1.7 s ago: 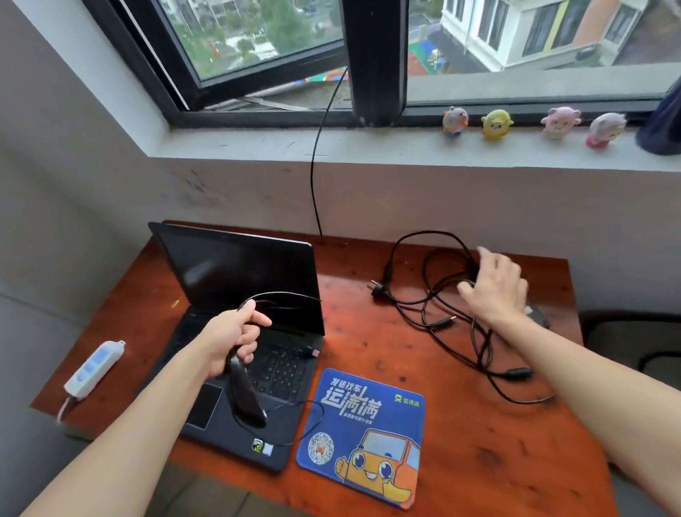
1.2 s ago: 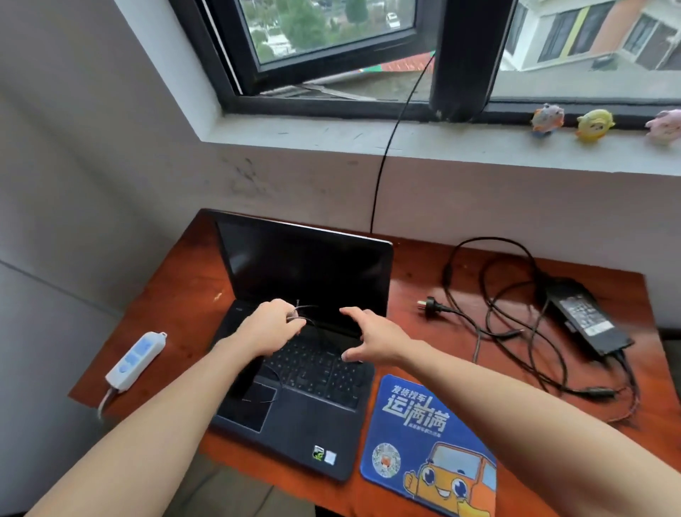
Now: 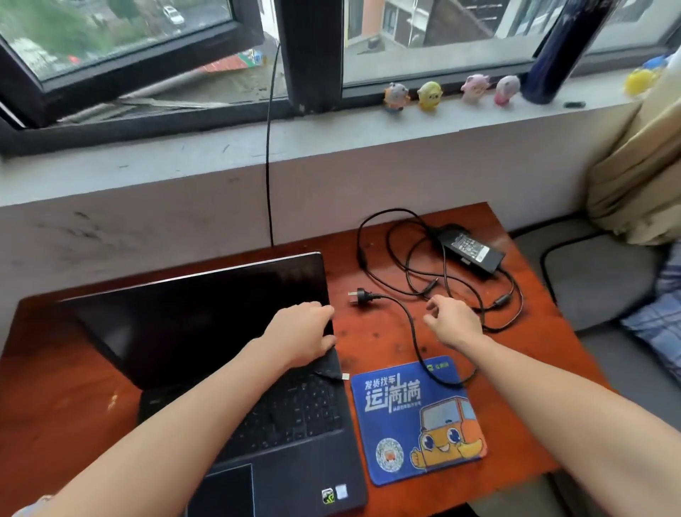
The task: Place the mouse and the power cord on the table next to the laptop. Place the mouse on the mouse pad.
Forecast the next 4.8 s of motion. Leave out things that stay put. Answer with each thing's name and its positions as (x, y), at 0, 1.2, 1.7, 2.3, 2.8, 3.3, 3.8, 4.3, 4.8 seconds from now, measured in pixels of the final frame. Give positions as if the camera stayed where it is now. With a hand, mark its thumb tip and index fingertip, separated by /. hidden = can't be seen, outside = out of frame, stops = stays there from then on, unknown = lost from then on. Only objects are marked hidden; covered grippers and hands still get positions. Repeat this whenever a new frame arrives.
black power cord with adapter brick: (442, 272) (451, 261) (455, 258) (453, 276) (466, 265) (465, 270) (458, 275) (461, 250) (449, 243)
left hand: (337, 333)/(331, 314) (386, 287)/(377, 273) (367, 165)/(368, 153) (377, 287)/(396, 270) (383, 300)/(394, 256) (428, 310)/(435, 317) (437, 306)/(436, 303) (374, 216)/(377, 213) (260, 129)/(270, 130)
right hand: (427, 316)/(429, 308) (446, 268)/(447, 266) (450, 311)/(453, 298) (465, 337)/(471, 331) (494, 270)/(527, 287) (513, 314)/(527, 331) (515, 349)/(512, 350) (523, 195)/(515, 208) (412, 74)/(404, 91)

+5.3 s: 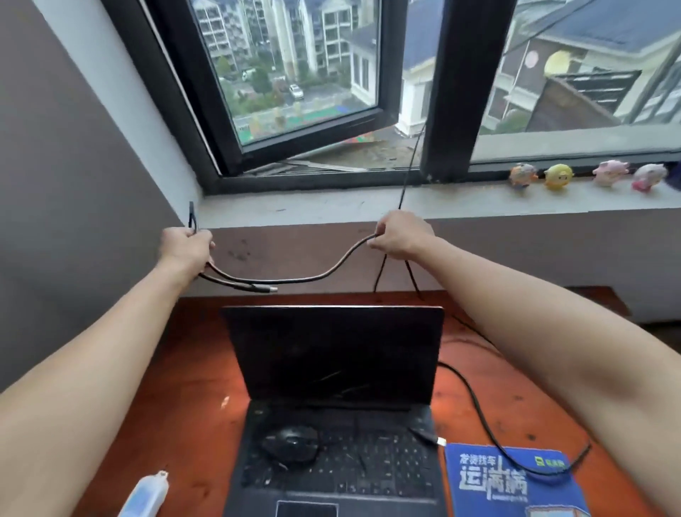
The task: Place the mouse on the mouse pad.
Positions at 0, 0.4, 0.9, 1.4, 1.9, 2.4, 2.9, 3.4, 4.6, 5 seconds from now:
black power cord with adapter brick: (356, 247) (280, 285) (201, 354) (208, 357) (224, 366) (257, 329) (252, 328) (243, 319) (238, 312) (239, 310)
left hand: (205, 241)/(213, 248) (142, 292)/(146, 300) (31, 363)/(54, 342) outside outside/(9, 418) (98, 438)/(114, 422) (166, 433)/(171, 426) (206, 430)/(215, 425) (215, 413)/(232, 407) (214, 414)/(234, 409)
right hand: (367, 242)/(376, 246) (259, 273)/(271, 279) (202, 300)/(208, 300) (195, 390)/(202, 374) (191, 384)/(203, 366) (216, 343)/(222, 327) (231, 421)/(230, 410) (227, 450)/(256, 417) (230, 461)/(255, 409) (229, 460)/(254, 408)

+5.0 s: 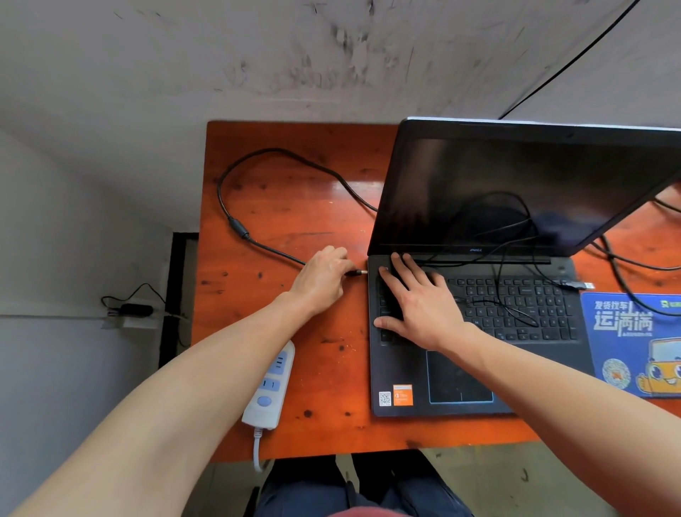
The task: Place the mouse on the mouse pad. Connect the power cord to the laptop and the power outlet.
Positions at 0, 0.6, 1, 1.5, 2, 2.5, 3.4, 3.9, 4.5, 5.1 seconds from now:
black power cord with adapter brick: (271, 150) (273, 149) (271, 148) outside outside outside outside outside outside outside
left hand: (338, 271)/(356, 265) (345, 268)/(341, 270) (344, 270)/(341, 272) (395, 293)/(393, 290) (597, 307)/(583, 299) (655, 292)/(648, 273) (628, 264)/(608, 268) (649, 233)/(641, 244) outside outside
right hand: (374, 317)/(384, 264) (373, 316)/(388, 262) (373, 319)/(387, 263) (494, 300)/(494, 283) outside outside outside outside outside outside

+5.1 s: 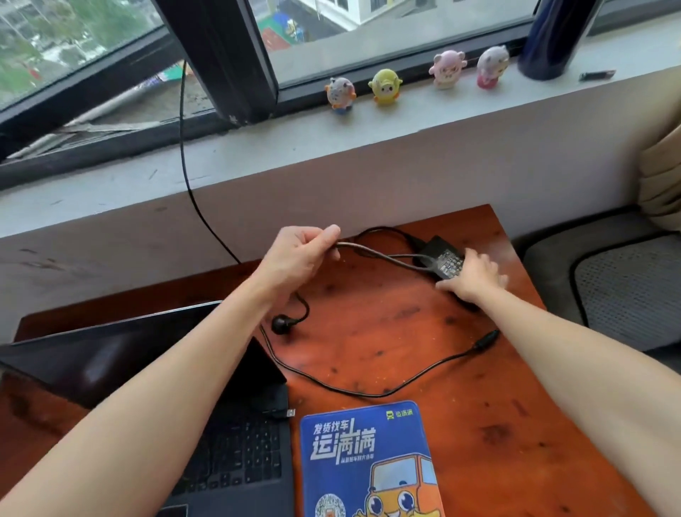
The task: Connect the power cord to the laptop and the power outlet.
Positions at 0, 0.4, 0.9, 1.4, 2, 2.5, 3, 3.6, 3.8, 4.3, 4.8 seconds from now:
black power cord with adapter brick: (426, 263) (402, 273) (254, 264) (223, 279) (213, 281) (97, 264) outside outside (12, 347) (9, 352) (22, 354)
left hand: (337, 225)/(335, 258) (117, 31)/(129, 65) outside outside (53, 237)/(51, 256) outside outside outside outside outside outside
right hand: (436, 285)/(467, 257) (420, 313)/(431, 267) (282, 288)/(273, 246) (244, 291)/(230, 260) (197, 290)/(210, 265) outside outside outside outside outside outside

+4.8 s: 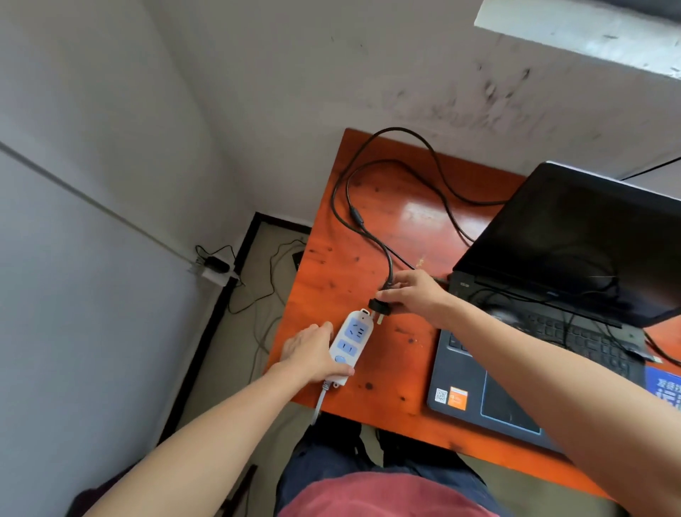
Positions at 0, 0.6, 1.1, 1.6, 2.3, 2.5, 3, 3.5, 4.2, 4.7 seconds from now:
black wired mouse: (504, 318) (504, 318) (504, 318) (504, 318) (504, 318) (504, 318) (504, 318) (506, 331) (618, 348) outside
black power cord with adapter brick: (367, 171) (356, 180) (353, 185) (354, 183) (353, 180) (355, 181) outside stops
left hand: (355, 372)/(330, 342) (356, 371)/(329, 341) (350, 382)/(331, 350) (350, 381)/(337, 344) (350, 382)/(336, 343) (349, 382)/(334, 345) (408, 363)/(393, 350) (514, 350)/(510, 305) (662, 349)/(617, 348) outside
right hand: (378, 298)/(380, 295) (359, 318)/(361, 312) (352, 331)/(364, 324) (359, 336)/(367, 328) (356, 334)/(361, 324) (355, 336)/(359, 327) (514, 333)/(517, 325) (581, 372)/(573, 369) outside outside

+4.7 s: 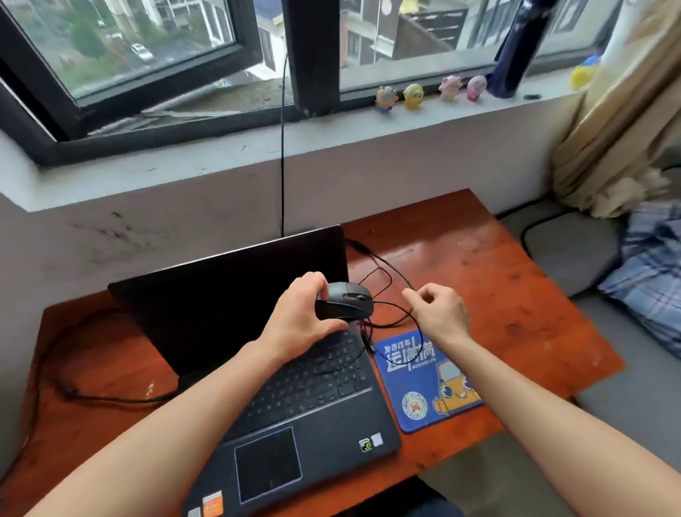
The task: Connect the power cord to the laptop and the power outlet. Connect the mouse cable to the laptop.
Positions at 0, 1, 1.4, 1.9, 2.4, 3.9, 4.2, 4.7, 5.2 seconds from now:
black wired mouse: (343, 302) (474, 348) (471, 354) (500, 320) (505, 312) (481, 319) (474, 319) (480, 298) (466, 322)
left hand: (348, 326)/(323, 302) (330, 299)/(337, 295) (331, 301)/(343, 296) (328, 184)/(322, 206) (327, 141)/(339, 130) (288, 97)/(284, 52) (295, 85)/(288, 117) (307, 99)/(327, 93) (197, 155)/(210, 143)
right hand: (406, 289)/(419, 315) (423, 313)/(436, 328) (425, 318)/(433, 325) (456, 265)/(446, 267) (438, 286)/(440, 277) (405, 122)/(402, 143) (426, 125)/(422, 145) (396, 207)/(364, 195) (419, 162)/(420, 182)

